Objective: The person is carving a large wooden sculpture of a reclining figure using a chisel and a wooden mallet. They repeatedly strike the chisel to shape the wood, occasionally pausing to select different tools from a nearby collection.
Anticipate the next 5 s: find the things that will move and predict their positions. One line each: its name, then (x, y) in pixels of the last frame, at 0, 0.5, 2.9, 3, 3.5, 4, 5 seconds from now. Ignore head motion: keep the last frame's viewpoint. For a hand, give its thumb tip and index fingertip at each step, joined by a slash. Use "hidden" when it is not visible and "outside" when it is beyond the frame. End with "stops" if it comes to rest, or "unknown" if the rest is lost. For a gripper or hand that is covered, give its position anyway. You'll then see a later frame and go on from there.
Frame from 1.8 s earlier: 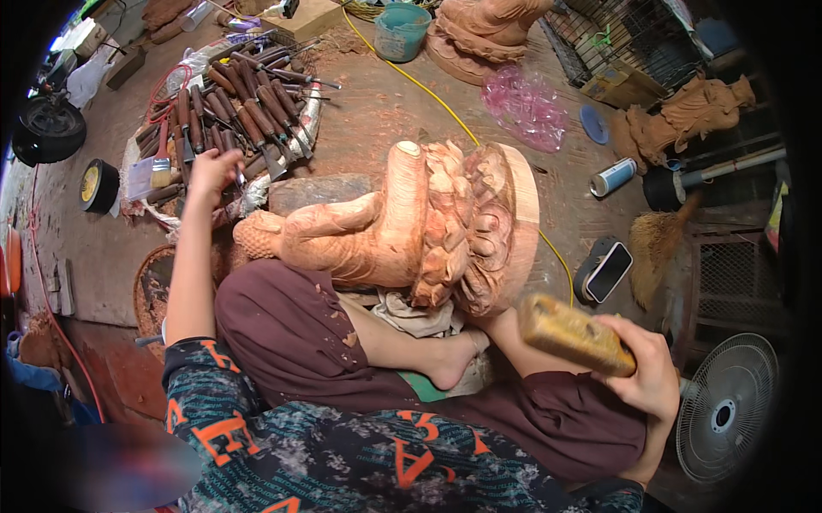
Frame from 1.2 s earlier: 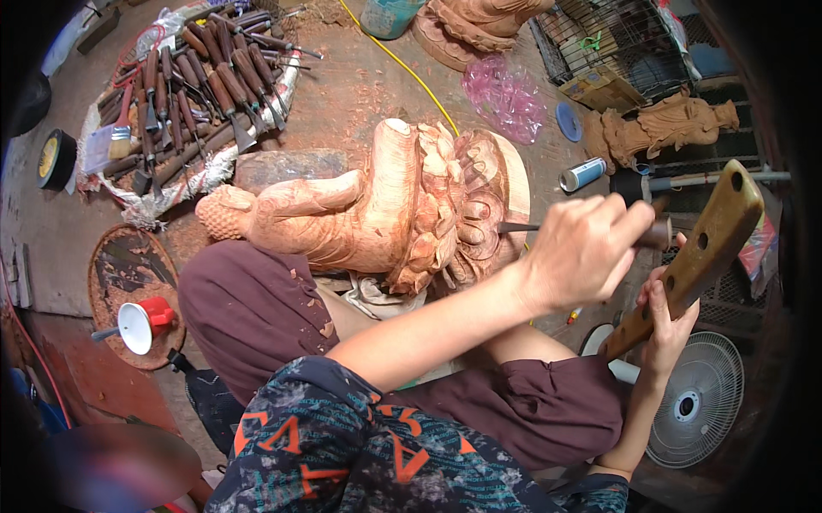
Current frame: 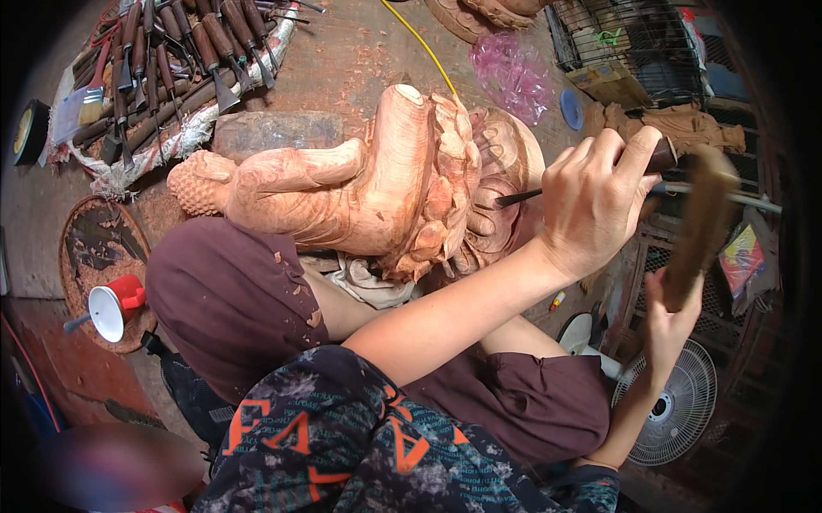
flat wooden mallet with holes: (687, 250) (683, 245) (696, 326) (695, 338) (693, 315) (693, 333) (696, 353)
chisel with dark wooden handle: (588, 177) (588, 189) (585, 243) (583, 242) (575, 247) (572, 256) (553, 251)
left hand: (644, 175)/(648, 128) (647, 197)/(656, 154) (633, 283)/(664, 247) (633, 286)/(662, 248) (619, 287)/(649, 255) (614, 315)/(650, 283) (598, 305)/(621, 273)
right hand: (656, 274)/(676, 253) (656, 280)/(687, 249) (652, 313)/(702, 283) (657, 315)/(706, 289) (653, 315)/(684, 294) (658, 317)/(700, 289) (662, 316)/(708, 300)

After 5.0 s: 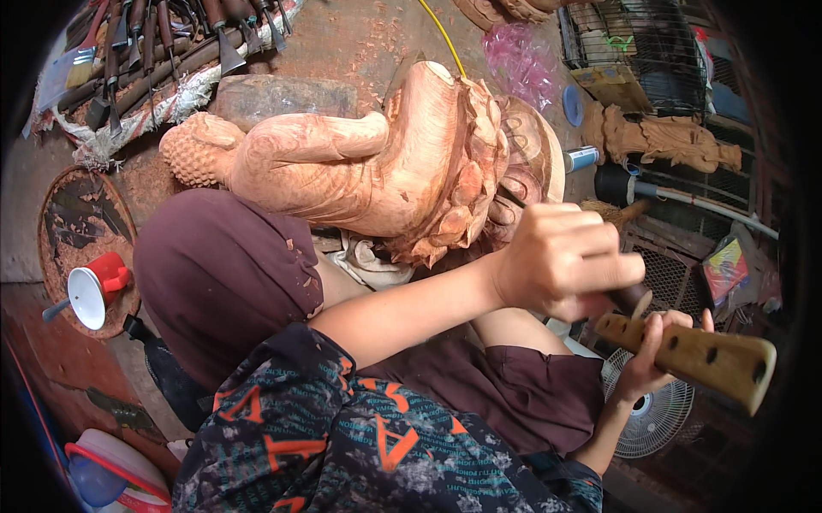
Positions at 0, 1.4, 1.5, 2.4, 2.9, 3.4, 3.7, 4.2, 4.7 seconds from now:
flat wooden mallet with holes: (687, 353) (685, 356) (672, 325) (673, 337) (690, 363) (693, 327) (696, 324) (687, 274) (704, 303)
chisel with dark wooden handle: (572, 248) (585, 249) (575, 247) (574, 255) (566, 246) (612, 220) (605, 225) (607, 215) (606, 203)
left hand: (609, 302)/(635, 275) (616, 304)/(637, 276) (615, 303)/(637, 272) (620, 312)/(634, 275) (609, 293)/(621, 262) (672, 287)/(691, 243) (648, 271)/(680, 221) (645, 254)/(672, 212) (655, 234)/(667, 184)
right hand: (658, 316)/(701, 305) (655, 320)/(686, 304) (650, 318)/(683, 304) (655, 319)/(686, 306) (650, 326)/(679, 306) (655, 316)/(693, 289) (662, 306)/(704, 278) (651, 298)/(685, 271) (663, 287)/(696, 259)

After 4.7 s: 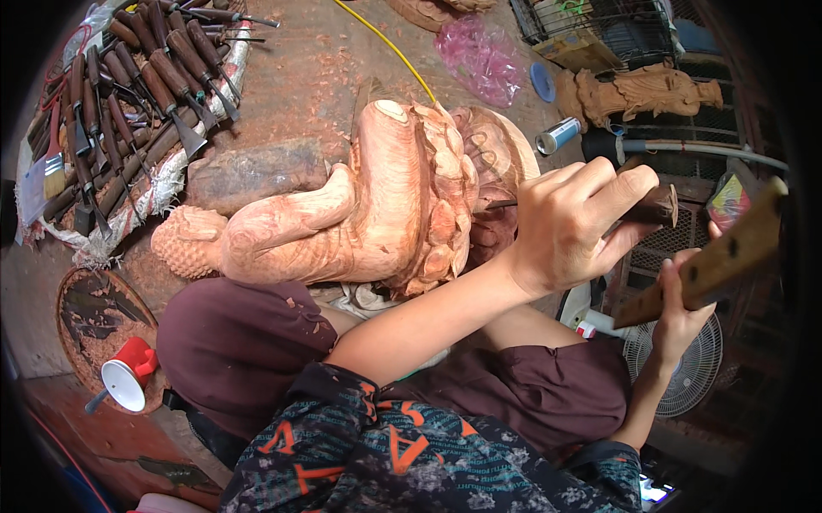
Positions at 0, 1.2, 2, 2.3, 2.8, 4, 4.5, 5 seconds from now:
flat wooden mallet with holes: (706, 272) (712, 240) (691, 268) (691, 276) (697, 266) (668, 247) (703, 300) (703, 326)
chisel with dark wooden handle: (584, 205) (598, 251) (581, 231) (581, 228) (572, 224) (560, 225) (578, 258) (577, 259)
left hand: (641, 225)/(646, 174) (648, 284)/(674, 225) (626, 259)/(649, 227) (626, 253)/(656, 210) (619, 250)/(649, 207) (628, 259)/(642, 212) (632, 308)/(655, 263) (626, 304)/(651, 264)
right hand: (663, 264)/(692, 228) (651, 280)/(682, 231) (645, 266)/(676, 238) (650, 268)/(687, 238) (650, 274)/(685, 244) (646, 288)/(672, 251) (660, 290)/(704, 252) (671, 295)/(719, 269)

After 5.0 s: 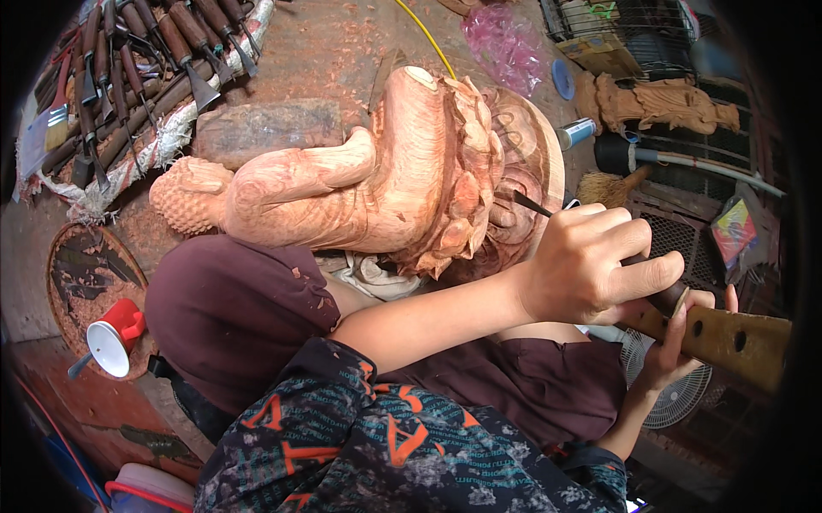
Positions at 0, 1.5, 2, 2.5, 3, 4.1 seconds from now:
flat wooden mallet with holes: (706, 336) (699, 295) (709, 303) (706, 298) (691, 306) (693, 258)
chisel with dark wooden handle: (597, 250) (582, 228) (607, 224) (610, 226) (609, 217) (596, 192)
left hand: (640, 302)/(670, 263) (633, 262)/(644, 228) (657, 271)/(685, 219) (650, 264)/(682, 221) (655, 249)/(684, 206) (653, 219)/(664, 169)
right hand: (680, 301)/(726, 282) (665, 291)/(695, 264) (676, 285)/(719, 255) (665, 280)/(696, 255) (675, 281)/(717, 253) (665, 279)/(696, 245)

